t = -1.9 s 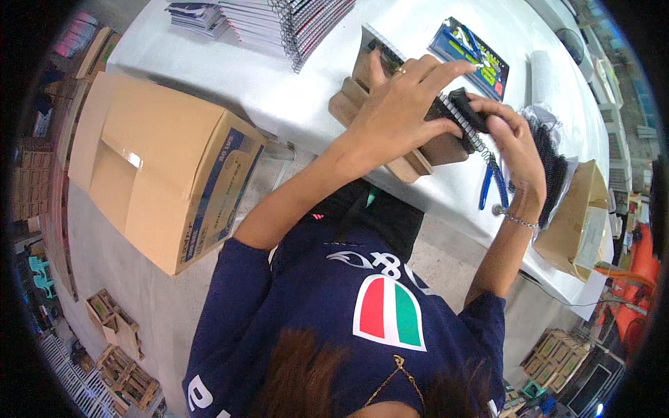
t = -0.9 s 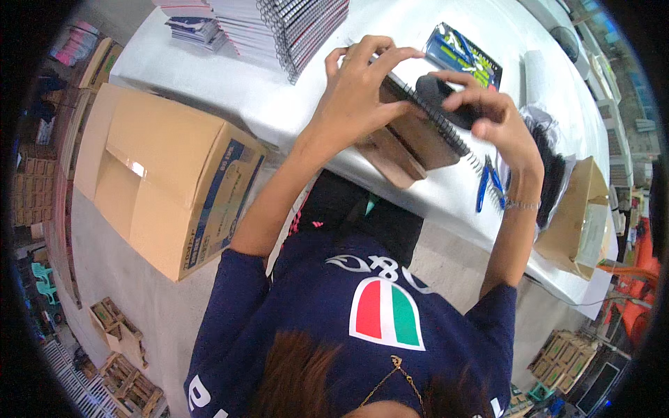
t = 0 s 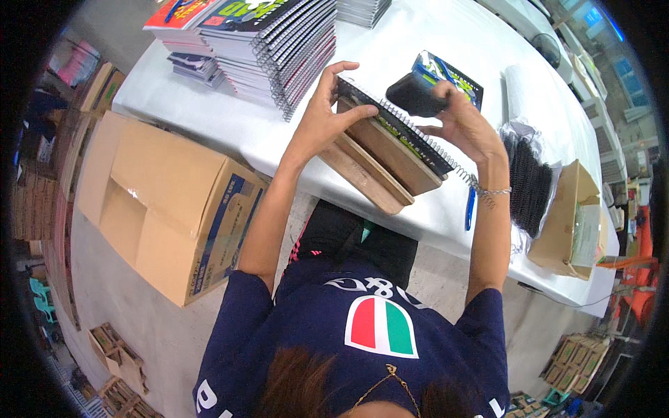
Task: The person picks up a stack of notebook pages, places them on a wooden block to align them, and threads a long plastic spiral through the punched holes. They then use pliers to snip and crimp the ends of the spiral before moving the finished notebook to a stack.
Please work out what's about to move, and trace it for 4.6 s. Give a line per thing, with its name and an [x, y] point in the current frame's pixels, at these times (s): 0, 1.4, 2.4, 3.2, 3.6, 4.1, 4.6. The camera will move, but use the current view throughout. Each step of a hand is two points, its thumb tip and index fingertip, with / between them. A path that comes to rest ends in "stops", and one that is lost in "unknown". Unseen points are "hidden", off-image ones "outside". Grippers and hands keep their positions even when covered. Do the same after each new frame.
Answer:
blue and green notebook: [399, 127] [414, 123] [412, 127] [423, 137] [427, 141] [418, 134] outside
blue-handled pliers: [470, 204] [470, 204] [468, 205] [367, 153] [360, 176] [493, 183] [484, 185]
slotted wooden block: [378, 162] [378, 162] [395, 166] [404, 166] stops
black plastic spiral coil: [423, 134] [434, 118] [415, 114] [422, 128] [426, 133] [420, 123] hidden
left hand: [375, 113]/[361, 72] [360, 89]/[357, 60] [364, 112]/[355, 102] [367, 125]/[374, 108] [354, 130]/[370, 115] [355, 112]/[365, 98] outside
right hand: [422, 105]/[414, 109] [399, 91]/[401, 95] [458, 165]/[475, 150] [358, 168]/[380, 140] [364, 157]/[363, 141] [486, 182]/[500, 174] [479, 181]/[484, 172]

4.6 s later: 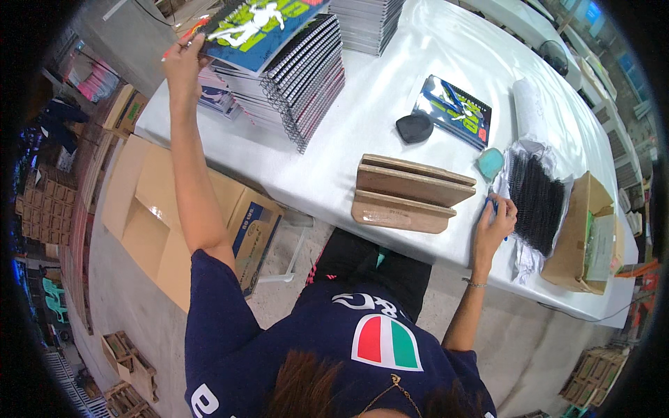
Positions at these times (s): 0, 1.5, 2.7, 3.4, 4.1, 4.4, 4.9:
blue and green notebook: [256, 26] [273, 39] stops
blue and green notebook: [455, 110] [498, 100] [394, 161] [398, 158] [377, 146] [377, 150] [384, 153]
black plastic spiral coil: hidden hidden hidden hidden [552, 197] [470, 191] [467, 196]
left hand: [199, 34]/[199, 34] [218, 72]/[220, 65] [366, 165]/[357, 123] [348, 143]/[323, 111] [453, 191]/[443, 166] [451, 187]/[441, 171] [455, 197]/[448, 177]
right hand: [490, 204]/[495, 194] [511, 136]/[520, 132] [540, 220]/[552, 207] [550, 240]/[553, 242] [552, 197]/[561, 185] [467, 191]/[464, 178] [465, 194]/[463, 187]

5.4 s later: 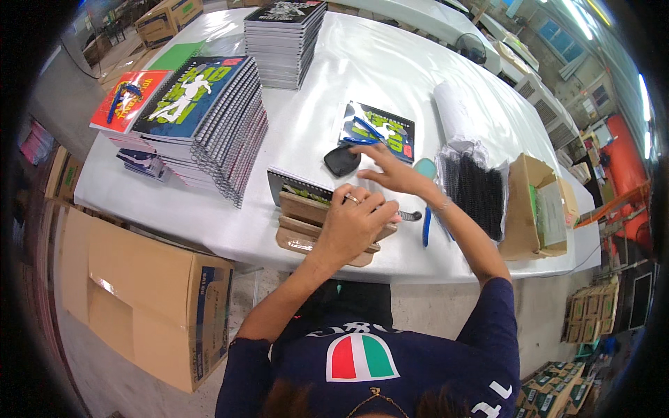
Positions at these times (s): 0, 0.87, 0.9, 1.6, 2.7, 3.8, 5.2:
blue and green notebook: [319, 194] [328, 191] [327, 191] [333, 192] [333, 198] [332, 193] [322, 190]
black rubber pad: [342, 160] [408, 192] [410, 196] [393, 200] [387, 176] [345, 174] [336, 165]
black plastic spiral coil: [408, 216] [415, 223] [417, 224] [419, 232] [395, 212] [381, 206] [369, 201]
left hand: [393, 219]/[392, 207] [382, 217]/[361, 198] [380, 217]/[359, 198] [367, 216]/[350, 200] [363, 218]/[349, 178] [320, 190]/[290, 155] [301, 184]/[279, 152]
right hand: [358, 176]/[353, 157] [444, 197]/[399, 171] [448, 205]/[399, 176] [395, 211]/[382, 188] [377, 187]/[380, 182] [364, 176]/[371, 174] [344, 152]/[337, 164]

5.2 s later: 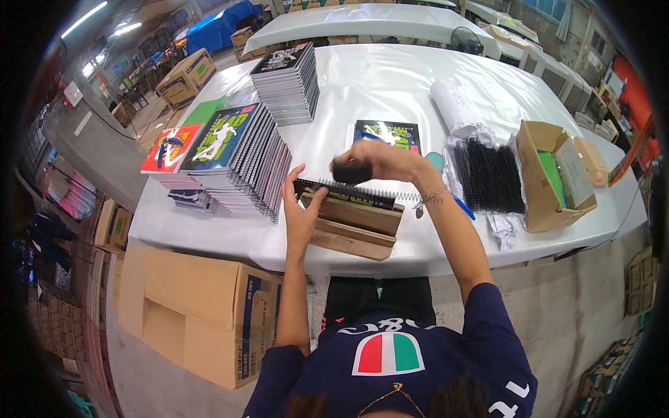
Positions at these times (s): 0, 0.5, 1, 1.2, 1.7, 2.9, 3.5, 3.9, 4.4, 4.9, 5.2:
blue and green notebook: [347, 196] [350, 193] [343, 194] [353, 189] [354, 191] [379, 199] [379, 199] [334, 170] [204, 110] [241, 129] [234, 136]
black rubber pad: [352, 171] [358, 167] [323, 166] [357, 159] [357, 163] [360, 181] stops
blue-handled pliers: [461, 205] [461, 205] [461, 205] [461, 205] [461, 205] [325, 222] [355, 244] [458, 210] [459, 213] [453, 217] [453, 217]
slotted wooden block: [350, 227] [350, 227] [350, 227] [350, 227] [350, 227] [380, 216] [367, 211] stops
black plastic spiral coil: [383, 194] [370, 188] [357, 187] [365, 182] [358, 181] [376, 193] [379, 192] [342, 143] [226, 98] [261, 133] [254, 134]
left hand: [324, 190]/[302, 168] [323, 185]/[302, 161] [312, 185]/[296, 165] [319, 183]/[302, 162] [323, 184]/[312, 174] [337, 211]/[338, 199] [337, 213]/[336, 198] [271, 161]/[279, 142] [229, 50]/[239, 45] [239, 125]/[239, 111] [228, 131]/[225, 119]
right hand: [351, 156]/[350, 169] [342, 165]/[352, 170] [321, 156]/[328, 172] [332, 167]/[350, 164] [360, 157]/[371, 153] [340, 244]/[340, 216] [365, 232]/[365, 214] [455, 210]/[457, 200] [452, 214]/[453, 208] [441, 149]/[441, 146] [426, 146]/[431, 136]

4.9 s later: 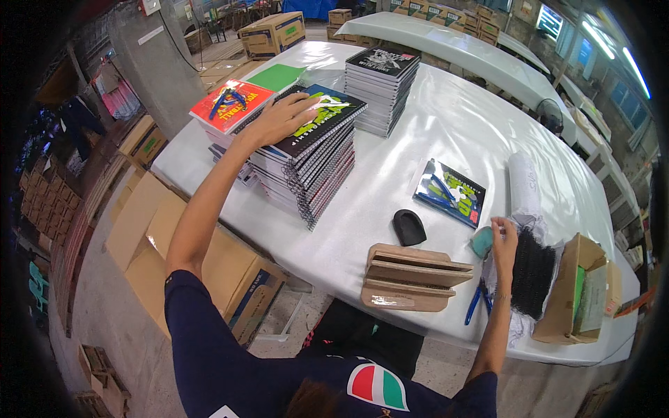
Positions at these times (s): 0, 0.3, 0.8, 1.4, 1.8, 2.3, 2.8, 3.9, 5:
blue and green notebook: [310, 120] [300, 122] [294, 119] stops
blue and green notebook: [451, 193] [451, 193] [449, 192] [456, 193] [450, 190] [508, 213] [466, 265] [403, 247] [408, 249]
black plastic spiral coil: [330, 134] [322, 130] [313, 126] [320, 128] stops
left hand: [311, 115]/[315, 99] [296, 115]/[296, 100] [281, 121]/[290, 108] [295, 112]/[296, 100] [342, 246]/[349, 238] [347, 267]/[353, 262] [377, 268]/[367, 235] [352, 208]/[365, 199] [452, 285]/[449, 258]
right hand: [494, 224]/[494, 221] [478, 211]/[487, 202] [474, 207]/[484, 197] [474, 206]/[482, 204] [475, 199]/[482, 196] [513, 236]/[527, 227] [480, 276]/[489, 264] [529, 301]/[537, 297] [555, 283]/[553, 274]

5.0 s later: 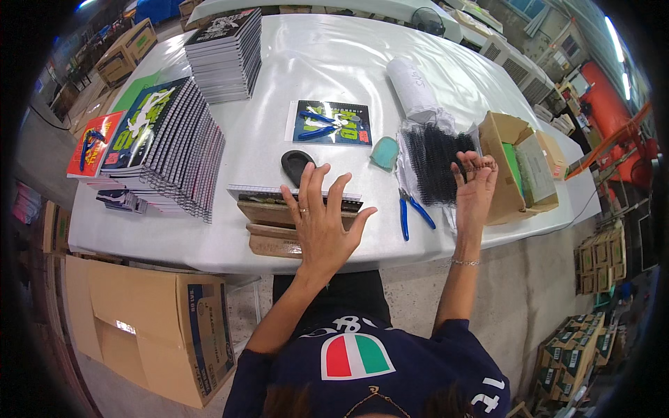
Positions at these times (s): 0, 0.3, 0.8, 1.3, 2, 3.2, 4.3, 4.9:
blue and green notebook: [284, 196] [283, 195] [282, 197] [289, 211] [286, 199] [290, 204] [287, 199] [286, 199]
black plastic spiral coil: [470, 167] [381, 192] [375, 206] [371, 218] [380, 209] [378, 214] [378, 205] [381, 211]
left hand: [368, 210]/[350, 184] [360, 203]/[344, 192] [359, 208]/[348, 198] [352, 224]/[348, 213] [360, 215]/[351, 198] [348, 221]/[348, 207] [360, 217]/[359, 195] [358, 217]/[359, 191]
right hand: [484, 167]/[478, 159] [384, 195]/[384, 186] [373, 210]/[373, 198] [371, 224]/[368, 215] [373, 214]/[372, 205] [373, 223]/[371, 209] [377, 211]/[369, 200] [373, 217]/[362, 203]

